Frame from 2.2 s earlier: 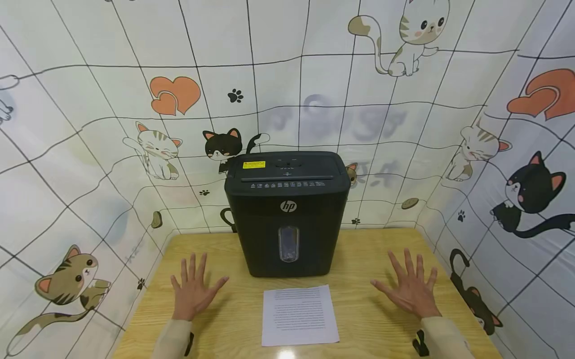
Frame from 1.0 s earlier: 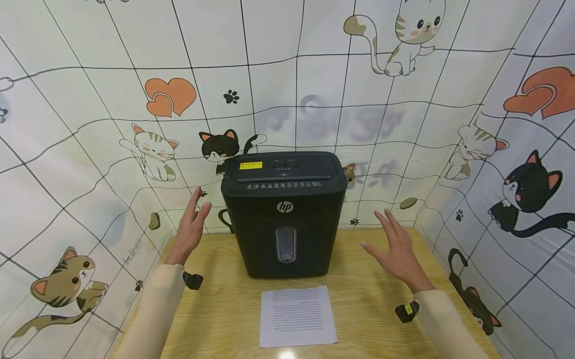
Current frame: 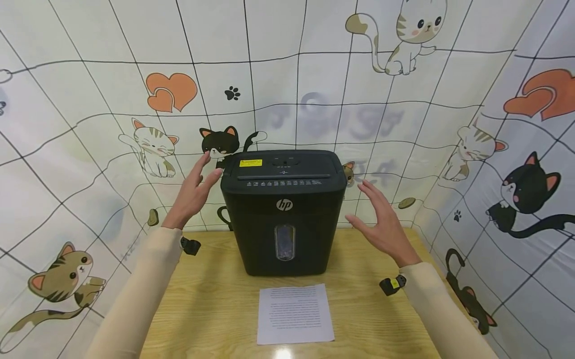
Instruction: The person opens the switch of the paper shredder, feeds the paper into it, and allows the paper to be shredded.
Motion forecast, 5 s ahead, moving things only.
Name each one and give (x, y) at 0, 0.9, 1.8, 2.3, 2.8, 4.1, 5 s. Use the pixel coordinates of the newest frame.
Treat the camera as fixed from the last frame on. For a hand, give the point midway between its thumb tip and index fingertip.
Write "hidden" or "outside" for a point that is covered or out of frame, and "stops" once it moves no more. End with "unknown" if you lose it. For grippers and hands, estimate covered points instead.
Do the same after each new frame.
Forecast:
left hand: (218, 160) (247, 144) (276, 144) (289, 148) (287, 153) (285, 159) (284, 154)
right hand: (356, 201) (339, 192) stops

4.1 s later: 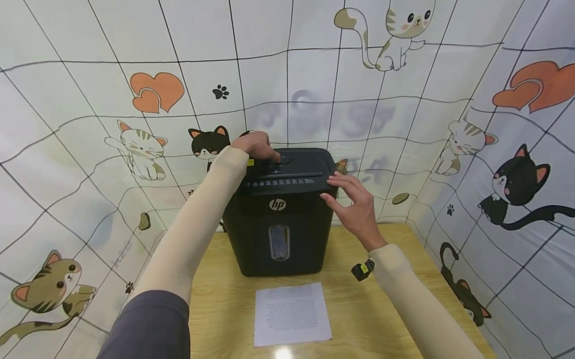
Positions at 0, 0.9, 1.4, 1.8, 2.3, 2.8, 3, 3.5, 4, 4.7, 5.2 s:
left hand: (277, 158) (276, 153) (277, 146) (275, 138) (265, 134) (251, 142) (248, 146) (239, 161) (227, 178) (218, 211) (228, 240)
right hand: (329, 189) (329, 189) (328, 189) (329, 188) (329, 188) (328, 189) (328, 189) (328, 188) (329, 197) (341, 216) (341, 236)

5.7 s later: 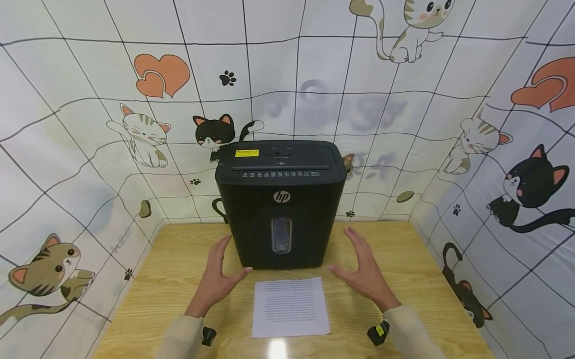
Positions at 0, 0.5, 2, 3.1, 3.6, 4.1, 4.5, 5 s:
printed white paper sheet: (290, 307) (290, 307) (290, 307) (290, 306) (293, 303) (293, 300) (293, 292) (291, 281)
left hand: (243, 252) (256, 269) (271, 300) (270, 306) (266, 300) (262, 297) (262, 290) (258, 279)
right hand: (341, 248) (329, 266) (312, 296) (323, 293) (326, 296) (326, 292) (328, 286) (327, 274)

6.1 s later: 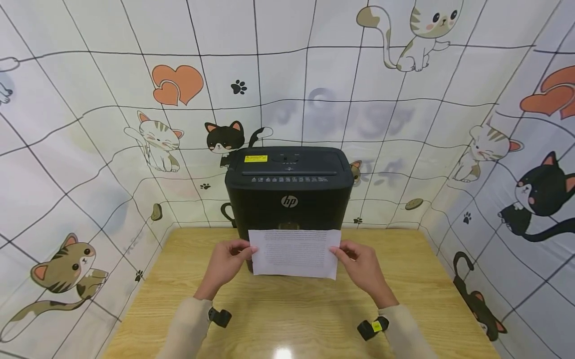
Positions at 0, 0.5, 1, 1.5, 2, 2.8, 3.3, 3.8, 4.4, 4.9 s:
printed white paper sheet: (295, 253) (295, 237) (295, 219) (296, 193) (295, 166) (290, 144) (287, 150) (287, 152) stops
left hand: (259, 251) (259, 234) (256, 217) (252, 192) (249, 163) (250, 142) (248, 146) (249, 153) (250, 159) (250, 158)
right hand: (335, 252) (340, 236) (342, 220) (346, 193) (345, 164) (335, 140) (330, 147) (329, 151) (327, 155) (330, 157)

